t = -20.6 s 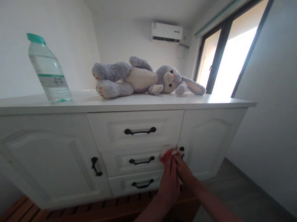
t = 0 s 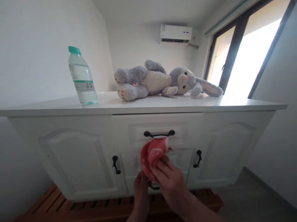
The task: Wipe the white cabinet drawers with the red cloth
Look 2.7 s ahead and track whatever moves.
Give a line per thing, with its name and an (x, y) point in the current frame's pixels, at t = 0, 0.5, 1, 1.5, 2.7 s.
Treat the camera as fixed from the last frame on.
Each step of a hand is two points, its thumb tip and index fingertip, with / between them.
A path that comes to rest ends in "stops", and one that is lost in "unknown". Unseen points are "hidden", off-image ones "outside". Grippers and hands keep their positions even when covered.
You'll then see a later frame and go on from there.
red cloth: (153, 157) (146, 157) (183, 167) (130, 174) (172, 171)
left hand: (139, 170)/(143, 169) (152, 167)/(147, 158) (189, 178)/(183, 165) (133, 182)/(132, 175) (173, 182)/(174, 171)
right hand: (155, 174)/(149, 167) (150, 163)/(145, 157) (189, 171)/(182, 167) (132, 176)/(132, 178) (174, 172)/(171, 166)

